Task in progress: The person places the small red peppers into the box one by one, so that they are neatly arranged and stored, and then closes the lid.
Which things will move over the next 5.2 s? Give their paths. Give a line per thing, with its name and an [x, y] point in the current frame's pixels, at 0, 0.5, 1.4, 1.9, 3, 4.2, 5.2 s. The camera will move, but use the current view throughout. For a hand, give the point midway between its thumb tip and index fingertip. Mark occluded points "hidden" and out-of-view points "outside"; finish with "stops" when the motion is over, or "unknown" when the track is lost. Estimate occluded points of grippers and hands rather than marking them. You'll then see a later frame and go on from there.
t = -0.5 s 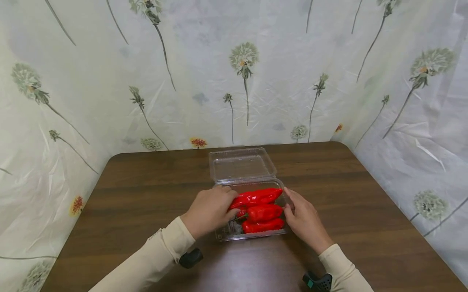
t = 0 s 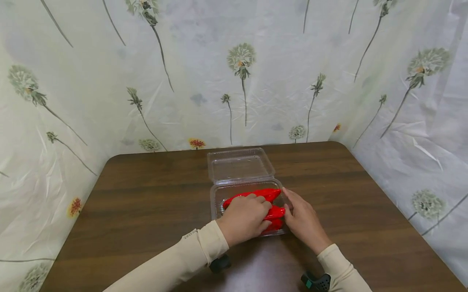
small red pepper: [269, 213] [273, 220] [257, 228] stops
left hand: [275, 215] [279, 217] [266, 194] [227, 163] [221, 168] [221, 164] [221, 168]
right hand: [290, 195] [289, 195] [290, 195] [290, 195] [287, 165] [276, 162] [284, 161]

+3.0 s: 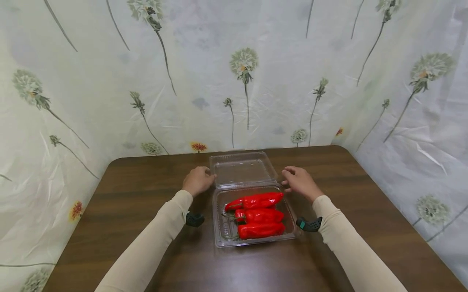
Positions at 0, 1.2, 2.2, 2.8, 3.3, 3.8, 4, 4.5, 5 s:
clear plastic box with hinged lid: [250, 200] [251, 200] [252, 198] [256, 206] [259, 215] stops
left hand: [223, 171] [224, 168] [224, 172] [223, 186] [222, 200] [223, 204] stops
right hand: [290, 169] [278, 165] [287, 165] [294, 181] [299, 196] [299, 201] [300, 202] [304, 204] [306, 233]

